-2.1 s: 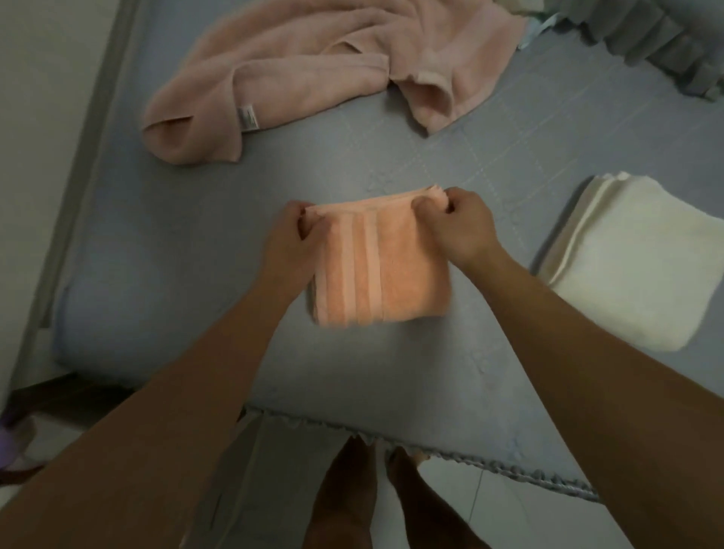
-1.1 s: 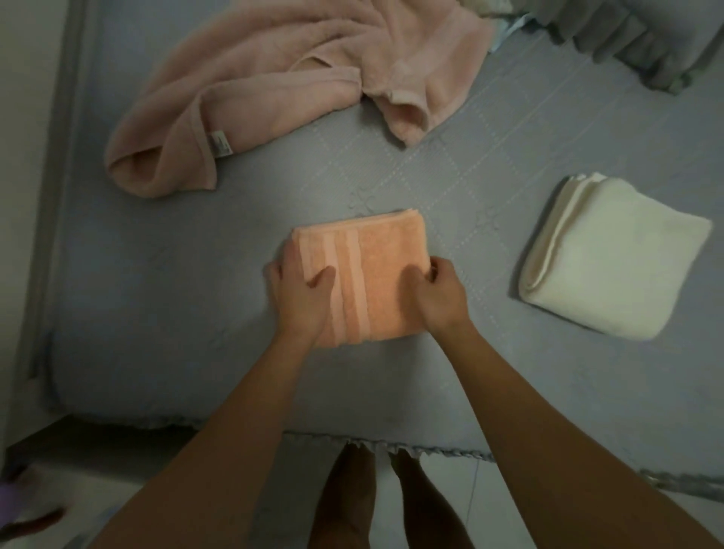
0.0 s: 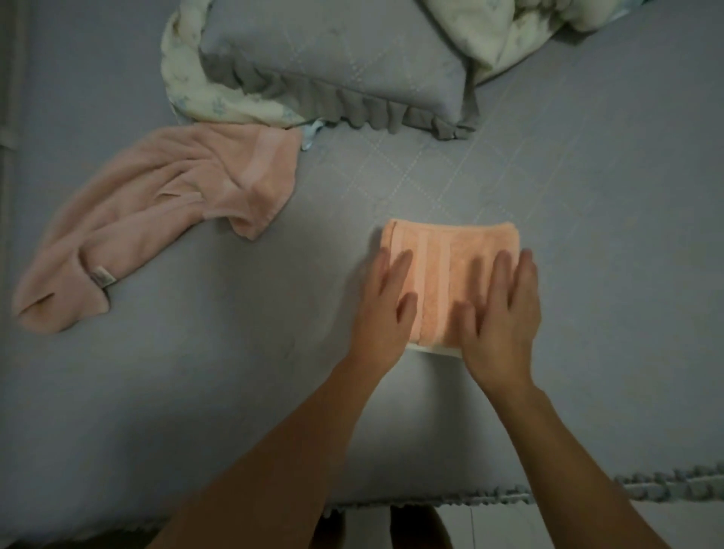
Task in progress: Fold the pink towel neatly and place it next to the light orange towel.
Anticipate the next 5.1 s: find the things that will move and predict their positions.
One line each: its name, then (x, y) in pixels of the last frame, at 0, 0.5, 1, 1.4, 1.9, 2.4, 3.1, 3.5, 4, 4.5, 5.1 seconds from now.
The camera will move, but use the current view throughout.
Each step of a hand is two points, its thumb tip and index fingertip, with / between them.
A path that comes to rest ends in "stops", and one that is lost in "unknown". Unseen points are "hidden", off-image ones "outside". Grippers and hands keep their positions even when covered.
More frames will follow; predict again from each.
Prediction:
pink towel with tag: (164, 204) (164, 204) (196, 237) (223, 285) (230, 308) (256, 325) (222, 334) (248, 337) (240, 334) (56, 229) (243, 347)
left hand: (411, 295)/(406, 256) (219, 249)/(234, 233) (174, 273)/(166, 264) (174, 305)/(183, 296) (142, 341)/(145, 324) (195, 381)/(191, 385) (86, 396)/(107, 372) (110, 393)/(135, 378) (129, 415)/(135, 385) outside (156, 450)/(157, 442)
right hand: (467, 302)/(502, 261) (357, 287)/(374, 248) (180, 255)/(190, 251) (200, 304)/(222, 287) (282, 280)/(294, 281) (308, 349)/(314, 352) (317, 304)/(307, 309) (295, 381)/(303, 376) (282, 375)/(310, 349) (130, 153)/(85, 64) (321, 389)/(344, 370)

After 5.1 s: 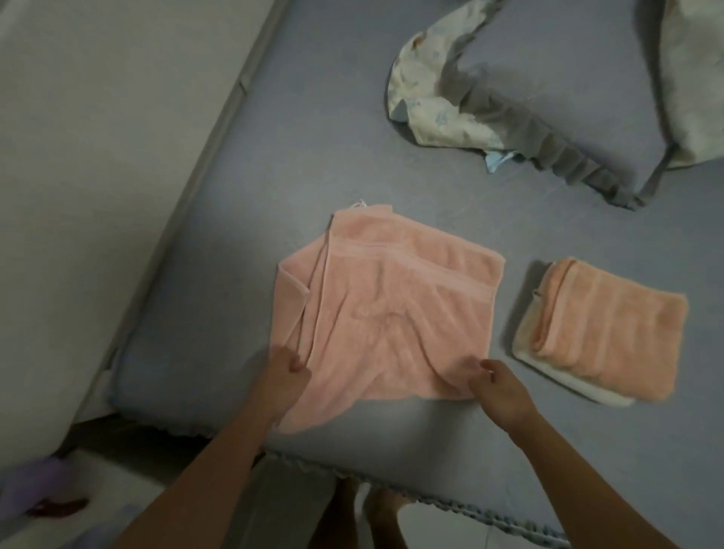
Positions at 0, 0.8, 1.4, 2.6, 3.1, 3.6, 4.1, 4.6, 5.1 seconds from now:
pink towel with tag: (387, 315) (359, 299) (356, 300) (334, 303) (359, 279) (367, 283) (343, 344) (339, 338) (342, 324)
left hand: (302, 374)/(299, 368) (231, 220)/(242, 217) (339, 263)/(332, 260) (241, 262)/(248, 265) (264, 218)/(270, 215) (289, 327)/(285, 323) (232, 403)/(232, 399) (308, 278)/(300, 242) (376, 219)/(389, 210)
right hand: (470, 375)/(482, 367) (409, 251)/(419, 231) (385, 235)/(380, 235) (387, 236)/(389, 251) (453, 216)/(454, 230) (447, 349)/(450, 366) (431, 404)/(436, 407) (424, 312)/(418, 309) (433, 347)/(427, 349)

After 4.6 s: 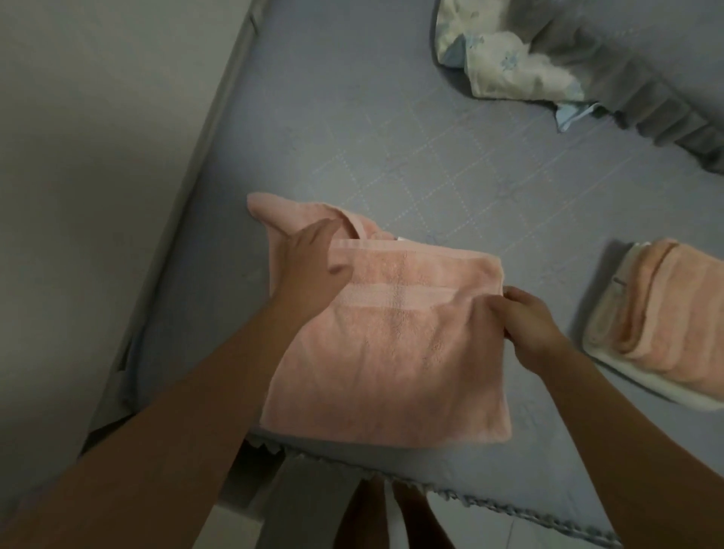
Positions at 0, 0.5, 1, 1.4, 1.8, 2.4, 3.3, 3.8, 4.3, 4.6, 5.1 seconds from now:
pink towel with tag: (387, 337) (394, 323) (386, 301) (386, 297) (386, 292) (387, 292) (403, 360) (405, 321) (392, 285) stops
left hand: (348, 267)/(336, 223) (434, 195)/(447, 182) (322, 239)/(318, 220) (306, 221)/(298, 219) (285, 204)/(279, 201) (296, 243)/(281, 239) (282, 468)/(266, 459) (250, 372)/(256, 346) (277, 244)/(279, 255) (267, 244)/(269, 256) (352, 281)/(347, 247)
right hand: (486, 306)/(477, 302) (505, 351)/(493, 351) (503, 262)/(498, 263) (505, 234)/(503, 252) (488, 229)/(493, 226) (489, 363)/(489, 363) (553, 449)/(549, 453) (561, 316)/(563, 301) (503, 232)/(503, 236) (493, 246)/(496, 247) (392, 286)/(395, 244)

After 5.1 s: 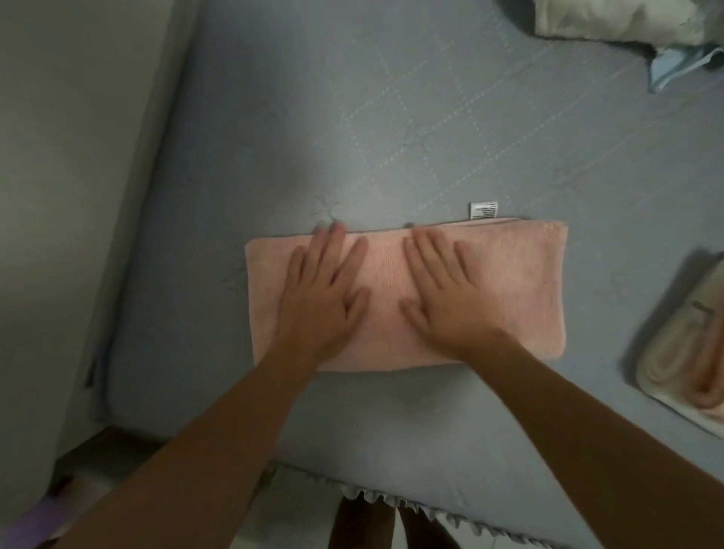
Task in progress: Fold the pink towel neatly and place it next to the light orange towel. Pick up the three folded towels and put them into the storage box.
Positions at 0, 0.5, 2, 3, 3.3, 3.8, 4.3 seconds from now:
pink towel with tag: (405, 297) (409, 298) (484, 451) (448, 307) (444, 306) (444, 344) outside
left hand: (359, 288)/(353, 243) (295, 264)/(278, 242) outside/(421, 532) (407, 247)/(390, 198) (427, 293)/(424, 245) (392, 322)/(378, 327) outside
right hand: (409, 296)/(414, 242) (549, 299)/(571, 304) outside/(537, 536) (486, 253)/(525, 204) (469, 288)/(501, 240) (507, 346)/(493, 351) outside

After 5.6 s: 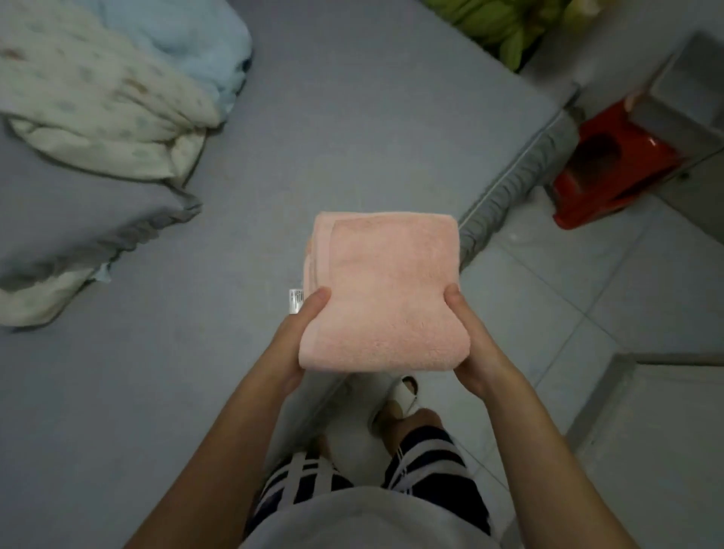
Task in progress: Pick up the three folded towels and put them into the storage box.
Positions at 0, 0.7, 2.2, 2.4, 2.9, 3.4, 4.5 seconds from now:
light orange striped towel: hidden hidden hidden hidden (723, 94) (649, 114) hidden
pink towel with tag: (385, 292) outside outside outside outside outside (706, 96)
left hand: (328, 297)/(342, 303) (683, 159)/(650, 184) outside outside outside outside/(693, 96) (706, 108)/(684, 115)
right hand: (447, 285)/(420, 284) outside outside outside outside outside (719, 86)/(713, 91)

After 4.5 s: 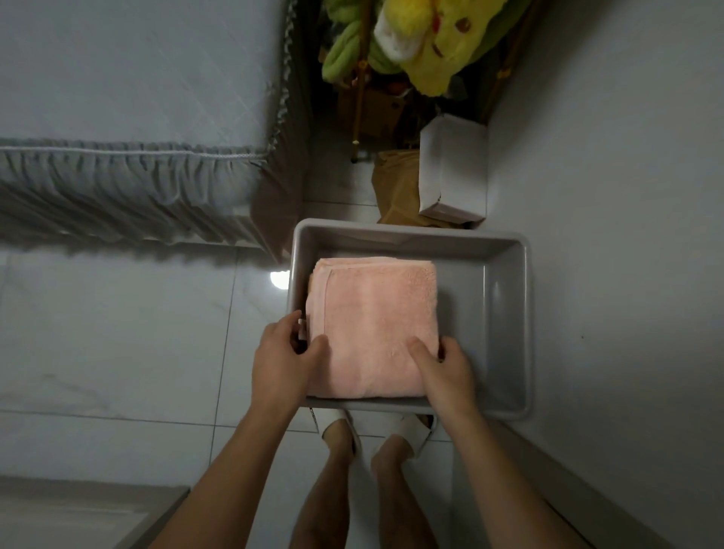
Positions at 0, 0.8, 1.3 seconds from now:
pink towel with tag: (373, 328) (384, 324) (388, 316)
left hand: (321, 335)/(303, 312) (337, 333)/(299, 299) (386, 344)/(379, 304)
right hand: (410, 338)/(418, 340) (423, 344)/(429, 335) (425, 329)/(430, 339)

